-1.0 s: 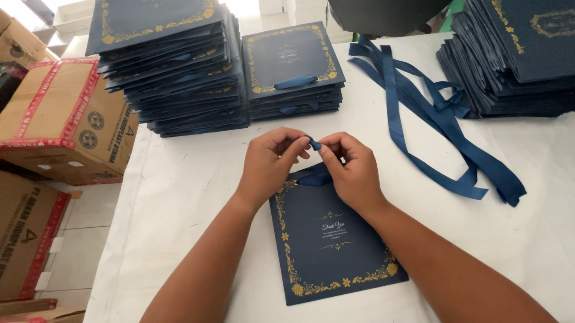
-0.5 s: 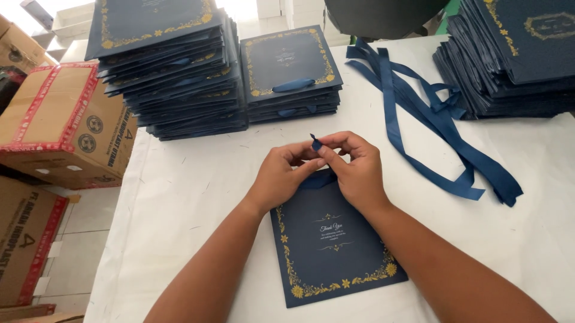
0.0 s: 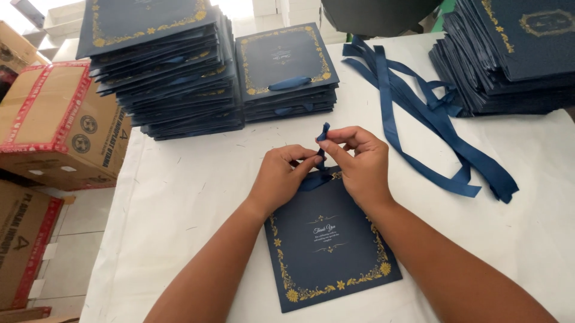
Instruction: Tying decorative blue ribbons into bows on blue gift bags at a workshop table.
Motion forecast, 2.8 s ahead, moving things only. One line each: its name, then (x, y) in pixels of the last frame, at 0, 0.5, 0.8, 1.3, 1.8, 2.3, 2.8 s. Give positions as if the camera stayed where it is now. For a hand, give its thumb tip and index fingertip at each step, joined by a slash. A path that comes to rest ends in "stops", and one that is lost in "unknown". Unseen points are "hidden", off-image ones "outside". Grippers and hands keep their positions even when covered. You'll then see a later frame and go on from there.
right hand: (320, 143)/(326, 135) (316, 148)/(327, 123) (320, 154)/(318, 143) (325, 155)/(324, 150) (330, 150)/(328, 141) (336, 135)/(333, 140) (345, 128)/(344, 134)

